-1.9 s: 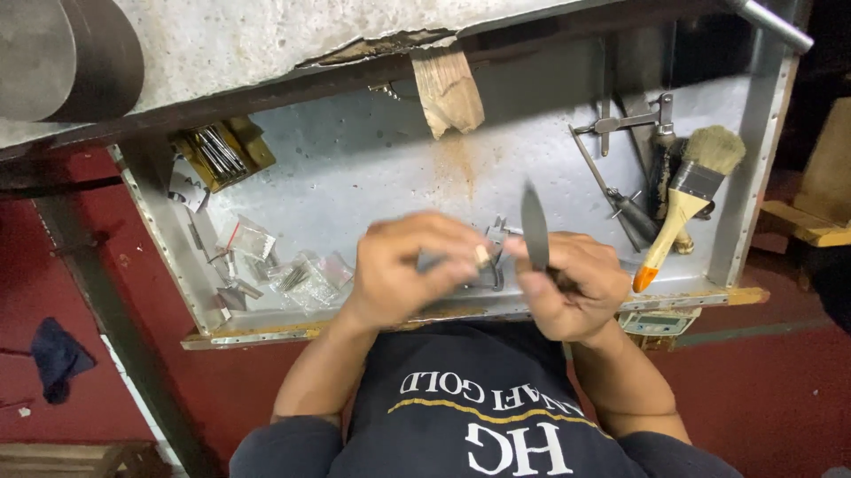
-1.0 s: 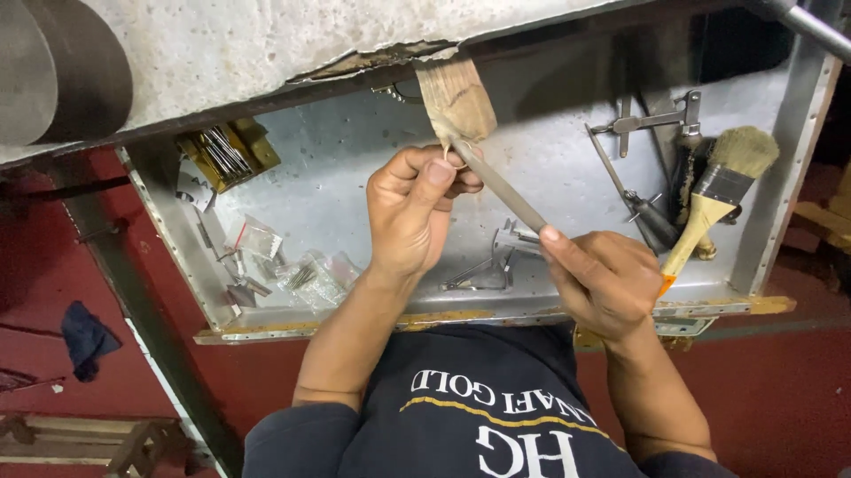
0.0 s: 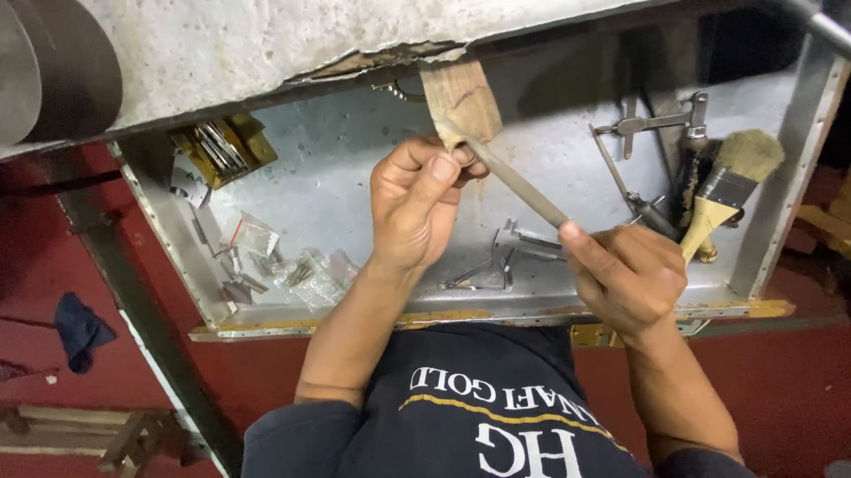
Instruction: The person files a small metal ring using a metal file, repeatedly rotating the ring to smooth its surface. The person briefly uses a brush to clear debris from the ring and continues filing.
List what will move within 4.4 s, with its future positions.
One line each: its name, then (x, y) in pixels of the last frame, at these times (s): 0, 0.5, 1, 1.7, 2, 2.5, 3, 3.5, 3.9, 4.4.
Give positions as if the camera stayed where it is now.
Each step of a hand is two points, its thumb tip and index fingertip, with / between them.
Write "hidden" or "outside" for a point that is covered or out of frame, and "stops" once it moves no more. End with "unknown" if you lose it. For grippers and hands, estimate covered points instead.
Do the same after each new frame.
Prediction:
small metal ring: (457, 150) (457, 153) (455, 152) (455, 151) (457, 152) (456, 155) (455, 152) (444, 153) (438, 151) (452, 152)
tapered metal file: (517, 185) (493, 168) (455, 137) (475, 155) (501, 181) (454, 143) (503, 179) (483, 176) (497, 186) (477, 159)
left hand: (448, 162)/(450, 166) (447, 162)/(454, 160) (449, 160)/(454, 159) (449, 158)/(459, 159) (448, 158)/(457, 160) (448, 158)/(457, 161) (449, 156)/(456, 156) (437, 164)/(442, 166) (430, 161)/(433, 163) (446, 161)/(451, 165)
right hand: (586, 228)/(559, 225) (562, 212)/(534, 203) (534, 185)/(508, 176) (545, 204)/(510, 197) (559, 231)/(529, 226) (522, 195)/(502, 188) (547, 223)/(536, 218) (544, 225)/(524, 222) (563, 232)/(534, 227) (541, 207)/(518, 206)

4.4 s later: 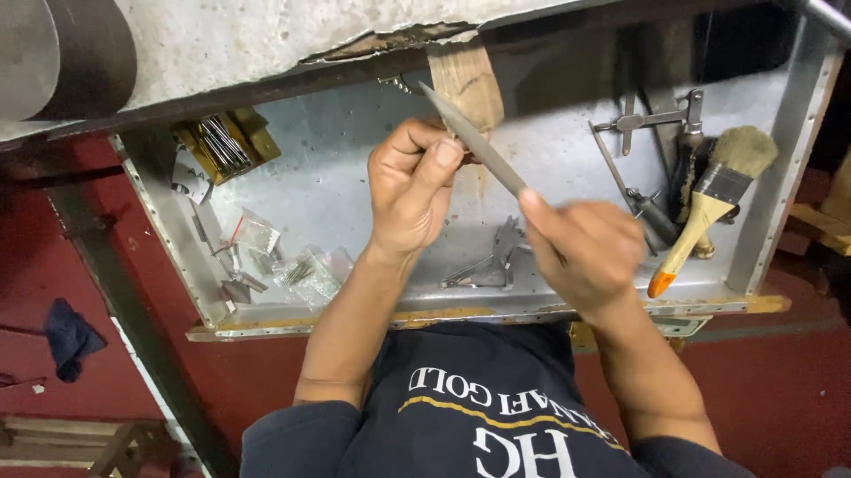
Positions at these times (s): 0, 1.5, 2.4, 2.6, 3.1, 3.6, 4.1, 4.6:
tapered metal file: (481, 149) (488, 147) (481, 136) (511, 162) (460, 123) (507, 163) (507, 164) (465, 127)
right hand: (543, 197)/(521, 195) (561, 191)/(523, 191) (559, 173)/(525, 174) (577, 197)/(547, 196) (536, 169)/(511, 166) (576, 208)/(543, 205) (589, 207)/(537, 205) (554, 176)/(514, 169)

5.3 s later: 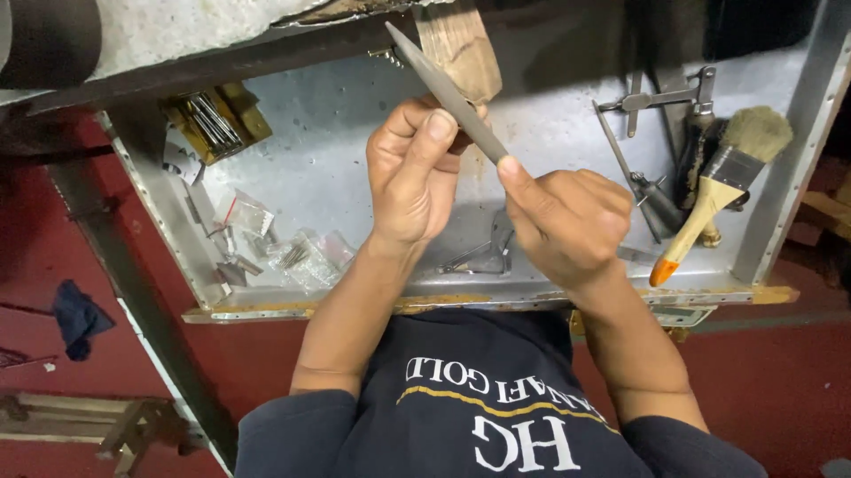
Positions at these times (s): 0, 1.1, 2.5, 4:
small metal ring: (452, 116) (454, 115) (487, 221) (459, 126)
tapered metal file: (456, 104) (450, 95) (473, 196) (512, 154)
left hand: (446, 124)/(454, 135) (444, 124)/(449, 136) (477, 202)/(497, 207) (449, 128)/(456, 132)
right hand: (524, 162)/(501, 159) (534, 153)/(496, 146) (508, 212)/(514, 201) (572, 198)/(558, 200)

